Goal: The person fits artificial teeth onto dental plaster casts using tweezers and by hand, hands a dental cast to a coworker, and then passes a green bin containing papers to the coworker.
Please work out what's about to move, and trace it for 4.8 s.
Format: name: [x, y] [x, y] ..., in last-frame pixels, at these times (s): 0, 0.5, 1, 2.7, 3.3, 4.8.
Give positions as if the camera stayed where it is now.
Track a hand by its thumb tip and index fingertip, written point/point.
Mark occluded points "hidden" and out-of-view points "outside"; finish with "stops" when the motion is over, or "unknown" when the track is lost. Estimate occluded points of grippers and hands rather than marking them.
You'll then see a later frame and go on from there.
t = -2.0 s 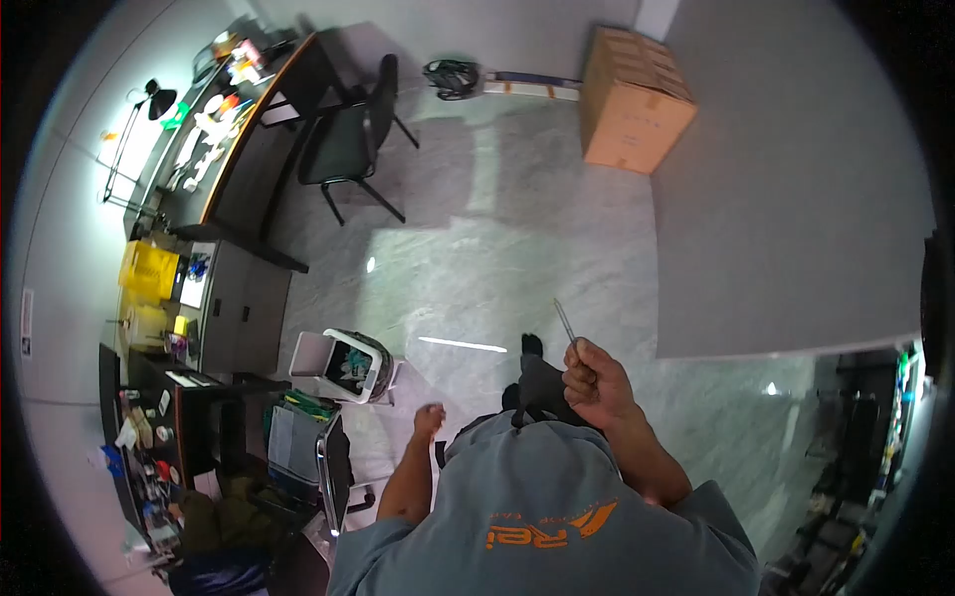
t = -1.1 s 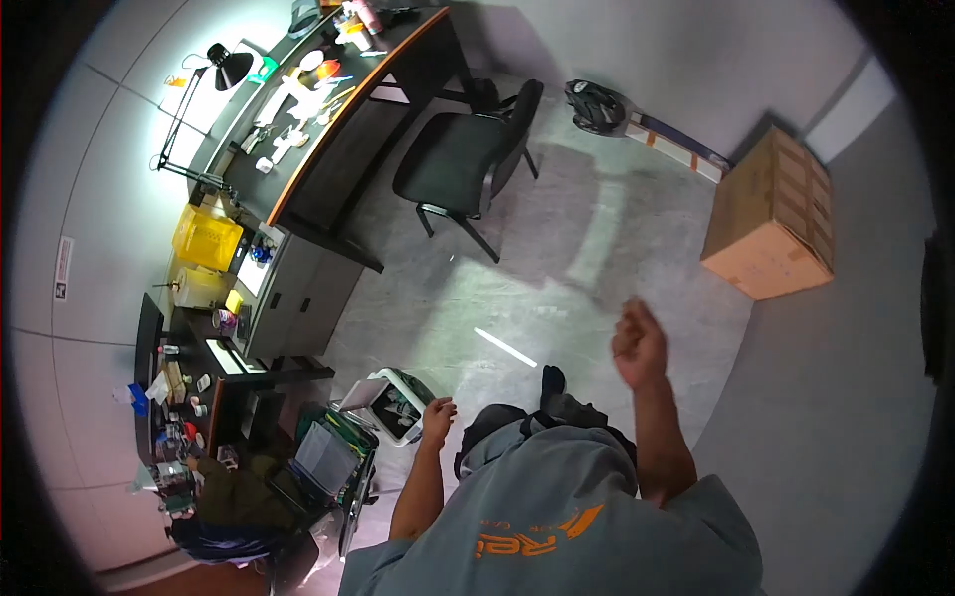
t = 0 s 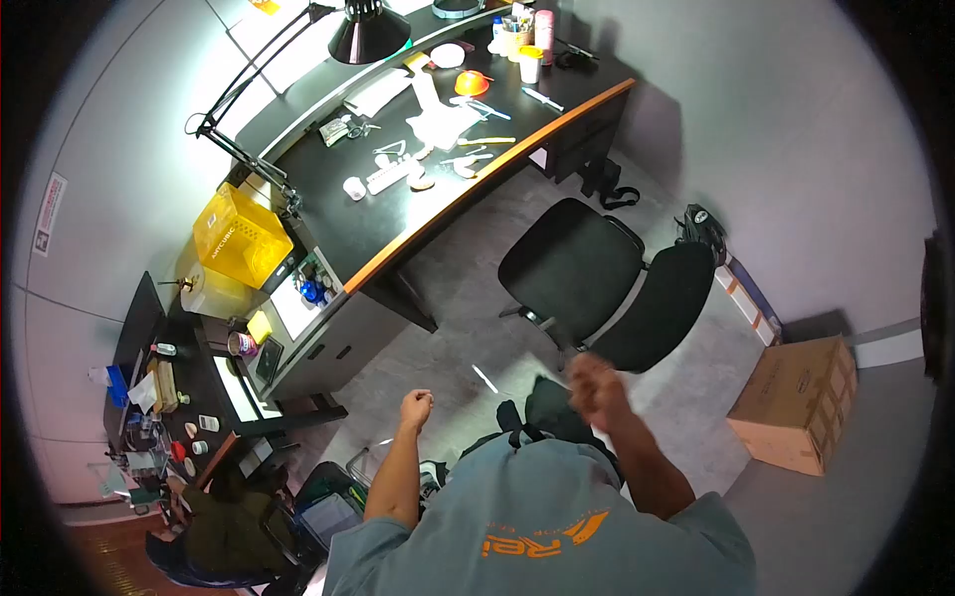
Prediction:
metal tweezers: [571, 352] [493, 228] [463, 167] [413, 154] [404, 161] [419, 149]
small white artificial tooth: [617, 327] [471, 221] [447, 156] [403, 148] [391, 160] [416, 139]
left hand: [427, 393]/[430, 392] [439, 421]/[444, 427] [387, 275]/[392, 272] [364, 230]/[367, 228] stops
right hand: [580, 358]/[581, 372] [517, 227]/[522, 242] [478, 171]/[476, 180] [422, 157]/[415, 166] [408, 160]/[410, 174] [426, 153]/[422, 158]

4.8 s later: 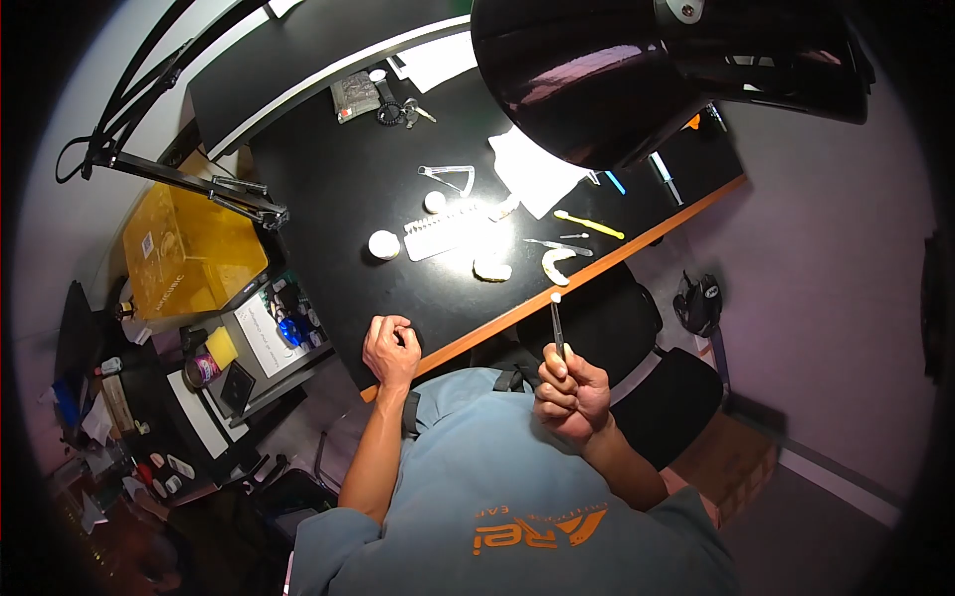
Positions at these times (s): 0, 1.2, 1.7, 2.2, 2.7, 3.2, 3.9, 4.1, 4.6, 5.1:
metal tweezers: [558, 329] [592, 289] [515, 309] [509, 312] [513, 310] [503, 319] [497, 320] [503, 317] [507, 319] [510, 320]
small white artificial tooth: [555, 298] [588, 258] [493, 288] [487, 291] [494, 283] [480, 292] [473, 294] [482, 290] stops
left hand: [400, 329]/[404, 326] [424, 317]/[423, 315] [418, 307]/[416, 309] [419, 307]/[415, 308] [449, 295]/[442, 286] [461, 294]/[461, 274] [467, 291]/[463, 271] [461, 287]/[461, 270] [478, 283]/[477, 267] [462, 293]/[465, 281]
right hand: [567, 345]/[567, 373] [583, 315]/[572, 330] [549, 314]/[545, 332] [538, 321]/[537, 339] [531, 331]/[526, 348] [521, 337]/[517, 354] stops

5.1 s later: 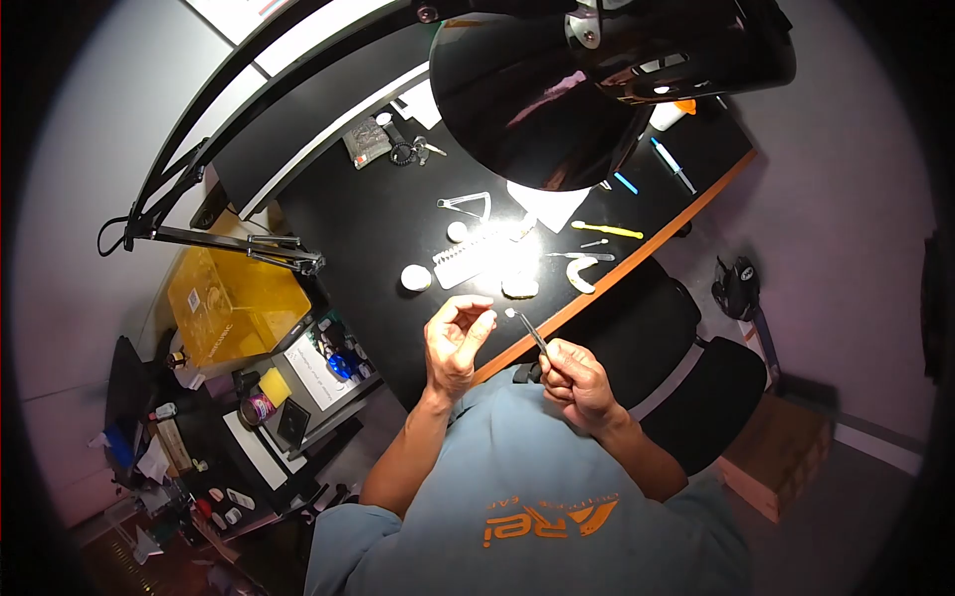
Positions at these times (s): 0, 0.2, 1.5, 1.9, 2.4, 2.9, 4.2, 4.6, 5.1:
left hand: [486, 314]/[488, 304] [483, 317]/[486, 318] [506, 327]/[499, 313] [506, 326]/[498, 312] [506, 327]/[500, 312] [497, 328]/[477, 295] [501, 329]/[496, 321] stops

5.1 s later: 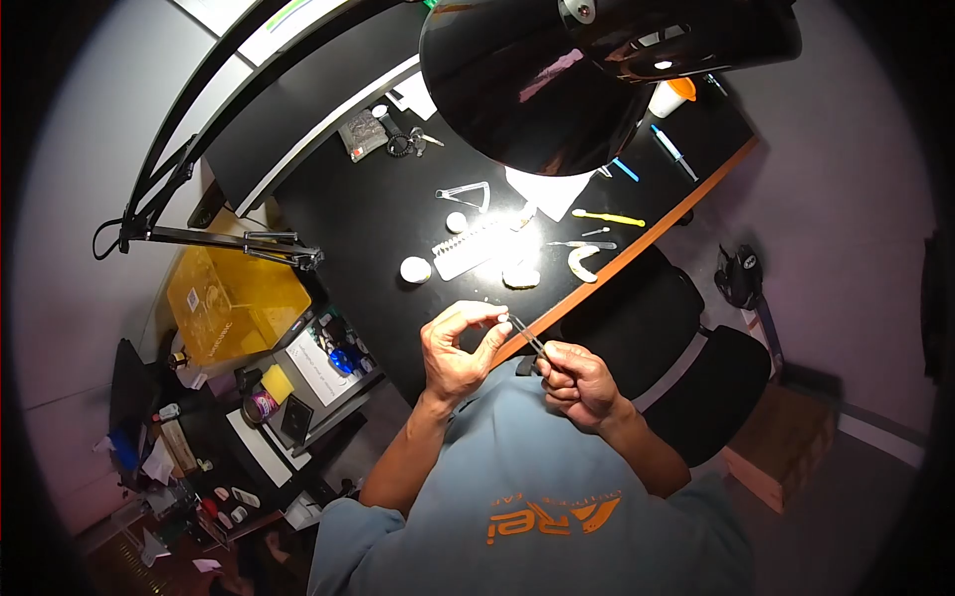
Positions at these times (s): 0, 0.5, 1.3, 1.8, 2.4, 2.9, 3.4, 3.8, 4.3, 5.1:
metal tweezers: [531, 338] [530, 340] [531, 336] [527, 336] [527, 339] [527, 339] [594, 300] [547, 328] [542, 322] [544, 338]
small white artificial tooth: [503, 317] [500, 321] [498, 317] [498, 318] [502, 318] [500, 320] [513, 316] [521, 313] [521, 311] [523, 324]
left hand: [506, 325]/[503, 310] [508, 327]/[498, 316] [501, 326]/[499, 310] [505, 329]/[500, 310] [502, 326]/[501, 310] [500, 327]/[499, 312] [466, 317]/[466, 304] [456, 309]/[454, 343] [454, 309]/[454, 338] [513, 334]/[508, 310]
right hand: [550, 348]/[548, 370] [548, 349]/[547, 372] [550, 346]/[547, 371] [546, 348]/[545, 371] [548, 351]/[546, 372] [546, 351]/[544, 373] [588, 325]/[586, 343] [569, 329]/[570, 347] [554, 330]/[558, 348] [561, 345]/[561, 366]

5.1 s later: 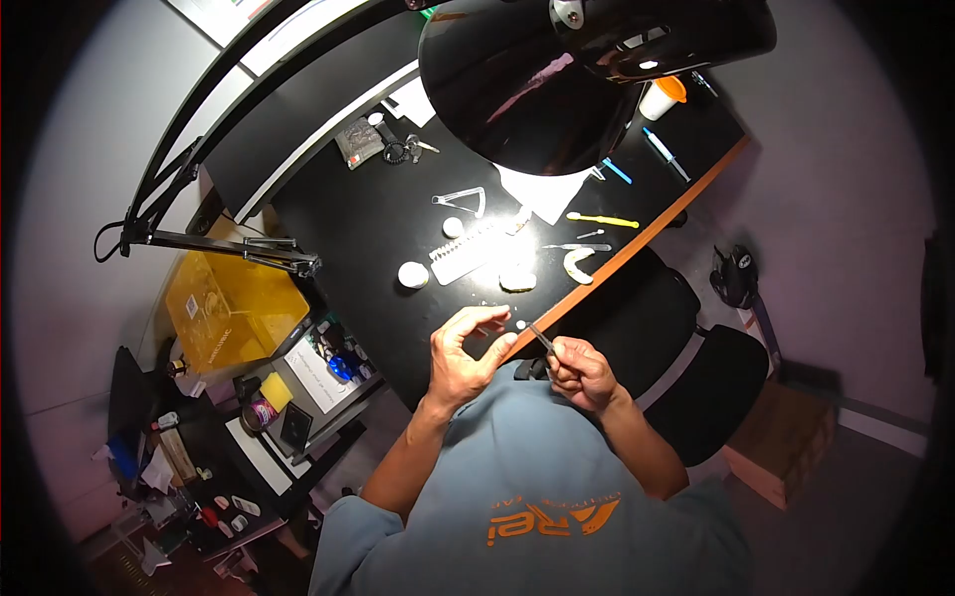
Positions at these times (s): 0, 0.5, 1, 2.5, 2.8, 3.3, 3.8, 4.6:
small white artificial tooth: [521, 325] [516, 341] [506, 343] [515, 341] [517, 342] [531, 324] [524, 324] [513, 323]
left hand: [511, 334]/[506, 311] [519, 346]/[519, 325] [503, 336]/[513, 328] [517, 349]/[517, 334] [514, 349]/[512, 341] [526, 345]/[519, 315] [527, 330]/[525, 317] [514, 327]/[506, 320]
right hand: [558, 345]/[559, 366] [553, 356]/[552, 379] [551, 356]/[551, 377] [553, 356]/[551, 380] [553, 357]/[551, 381] [558, 352]/[556, 376] [554, 351]/[551, 377] [564, 325]/[551, 349]

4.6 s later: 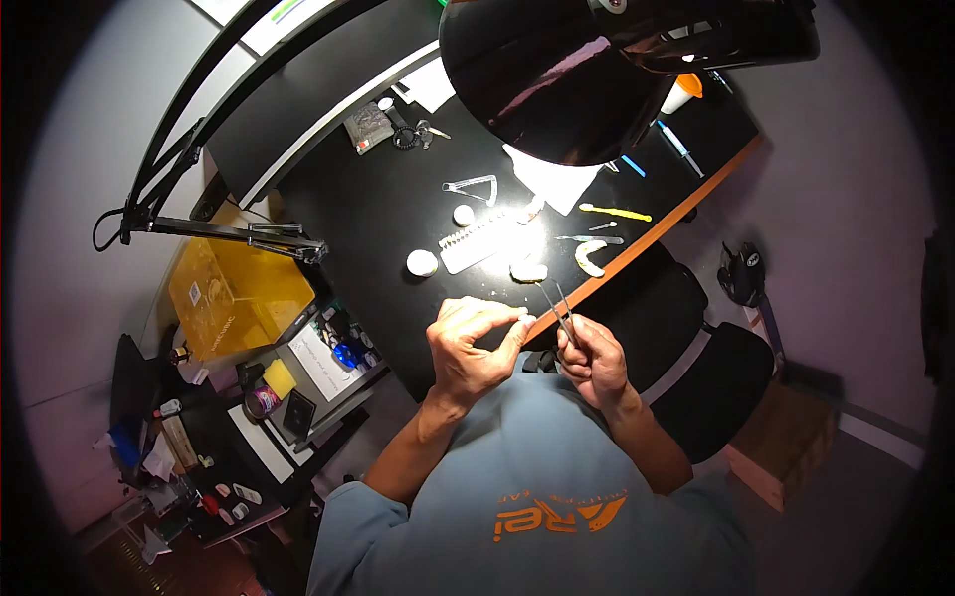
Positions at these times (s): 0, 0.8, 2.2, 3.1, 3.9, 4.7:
metal tweezers: [563, 314] [551, 302] [550, 237] [576, 240] [633, 202] hidden
small white artificial tooth: [527, 316] [527, 321] [481, 274] [499, 282] [576, 203] [577, 210]
left hand: [527, 320]/[520, 313] [525, 329]/[527, 311] [484, 278]/[478, 276] [501, 283]/[493, 284] [579, 208]/[570, 204] [580, 217]/[575, 209]
right hand: [577, 319]/[563, 343] [540, 326]/[534, 324] [564, 236]/[578, 240] [591, 258]/[587, 239] [643, 207]/[641, 193] [586, 212]/[581, 208]

